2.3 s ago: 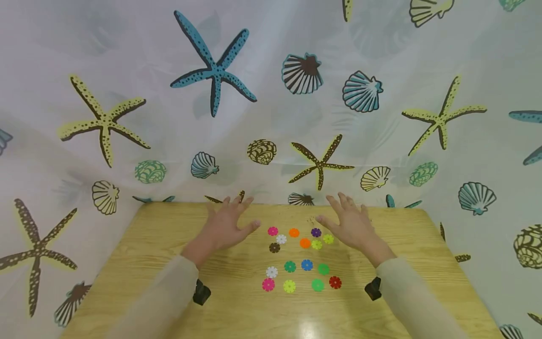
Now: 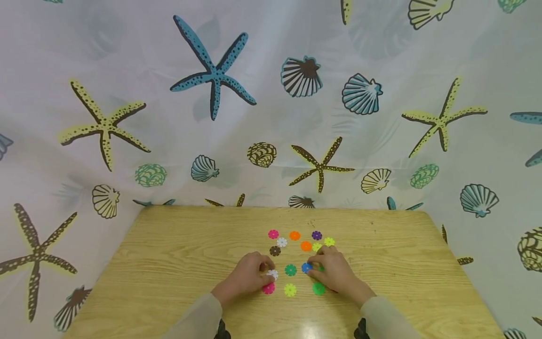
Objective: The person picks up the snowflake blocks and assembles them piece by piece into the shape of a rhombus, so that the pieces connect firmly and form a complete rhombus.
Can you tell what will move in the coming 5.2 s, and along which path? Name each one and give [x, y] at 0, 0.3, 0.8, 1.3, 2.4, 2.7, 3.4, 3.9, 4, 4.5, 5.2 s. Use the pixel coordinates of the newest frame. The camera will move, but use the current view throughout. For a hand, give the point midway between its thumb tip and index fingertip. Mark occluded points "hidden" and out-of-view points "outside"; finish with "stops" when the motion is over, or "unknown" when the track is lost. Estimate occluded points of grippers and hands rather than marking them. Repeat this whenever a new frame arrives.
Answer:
white snowflake block: [273, 275] [272, 273] [272, 272] [270, 258] [278, 238] [280, 238] [283, 239] [284, 241] [284, 242] [281, 240] [277, 236]
blue snowflake block: [307, 267] [307, 268] [307, 268] [307, 258] [299, 235] [296, 235] [291, 235] [291, 239] [290, 238] [289, 239] [285, 235]
left hand: [260, 264] [260, 264] [260, 260] [258, 247] [263, 227] [265, 227] [267, 227] [268, 230] [269, 230] [268, 230] [264, 226]
right hand: [290, 258] [290, 258] [291, 258] [291, 250] [283, 231] [280, 230] [276, 231] [275, 233] [274, 233] [274, 234] [276, 247]

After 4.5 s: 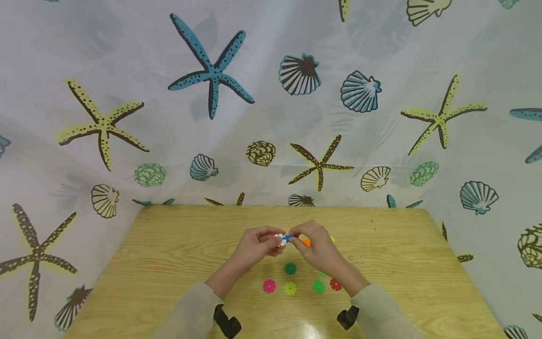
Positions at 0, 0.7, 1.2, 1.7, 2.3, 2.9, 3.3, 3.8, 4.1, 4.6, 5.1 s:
white snowflake block: [280, 239] [277, 235] stops
teal green snowflake block: [290, 268] [290, 268] [289, 268] [289, 268] [290, 268] [295, 249] [296, 239] [294, 235] stops
right hand: [273, 233] [275, 245] [273, 254] [272, 258] [273, 255] [278, 238] [279, 228] [278, 224] stops

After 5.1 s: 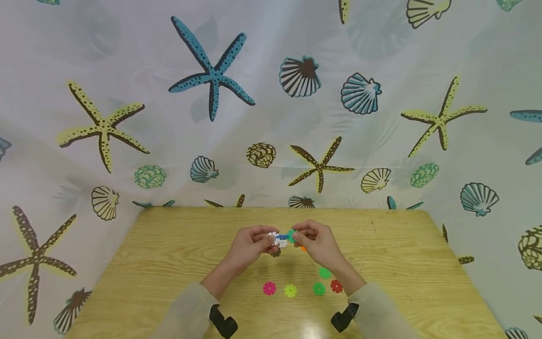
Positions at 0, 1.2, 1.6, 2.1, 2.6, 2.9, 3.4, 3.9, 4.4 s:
white snowflake block: [274, 237] [267, 240] [262, 235] [260, 233] stops
blue snowflake block: [282, 237] [276, 240] [271, 235] [269, 232] stops
teal green snowflake block: [291, 236] [287, 240] [282, 234] [280, 231] stops
yellow snowflake block: [290, 291] [290, 291] [290, 291] [290, 291] [290, 290] [290, 290] [290, 291] [290, 290] [292, 272]
right hand: [277, 226] [274, 228] [280, 234] [275, 262] [274, 274] [273, 278] [272, 280] [273, 277] [276, 261]

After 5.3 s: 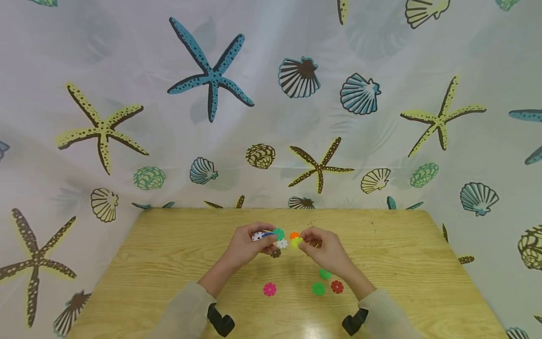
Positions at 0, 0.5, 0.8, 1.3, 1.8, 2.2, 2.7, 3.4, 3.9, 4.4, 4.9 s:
blue snowflake block: [268, 235] [269, 236] [270, 236] [271, 237] [271, 236] [271, 236] [271, 235] [271, 246] [266, 241] [265, 239] [263, 238]
yellow snowflake block: [297, 242] [295, 237] [294, 237] [293, 236] [291, 235] [291, 236] [291, 235] [288, 239] [285, 237] [284, 234] [283, 233]
left hand: [262, 227] [263, 229] [264, 229] [265, 230] [265, 230] [265, 231] [266, 230] [271, 236] [269, 231] [266, 229] [267, 224]
right hand: [282, 236] [280, 230] [279, 229] [277, 229] [275, 228] [275, 229] [275, 228] [274, 228] [285, 231] [298, 245] [306, 255]

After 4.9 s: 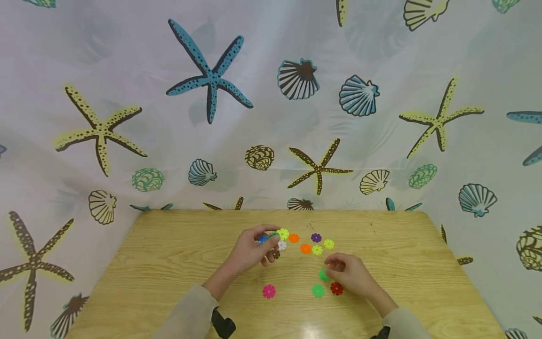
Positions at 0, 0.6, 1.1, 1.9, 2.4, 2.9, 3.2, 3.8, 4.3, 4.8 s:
bright green snowflake block: [324, 275] [324, 274] [323, 275] [322, 260] [317, 247] [310, 240] [305, 237] [299, 236] stops
right hand: [305, 257] [306, 262] [304, 263] [302, 251] [298, 240] [291, 233] [287, 231] [282, 230] stops

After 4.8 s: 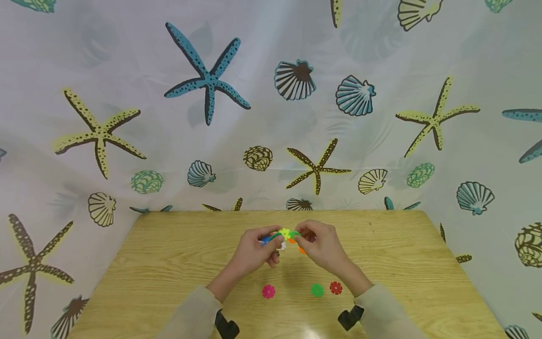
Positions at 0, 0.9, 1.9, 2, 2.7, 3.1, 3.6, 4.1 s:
yellow snowflake block: [285, 234] [285, 232] [277, 234] [275, 233] stops
bright green snowflake block: [294, 234] [292, 232] [287, 236] [285, 235] stops
right hand: [278, 230] [276, 228] [278, 236] [281, 239] [295, 269] [297, 278] stops

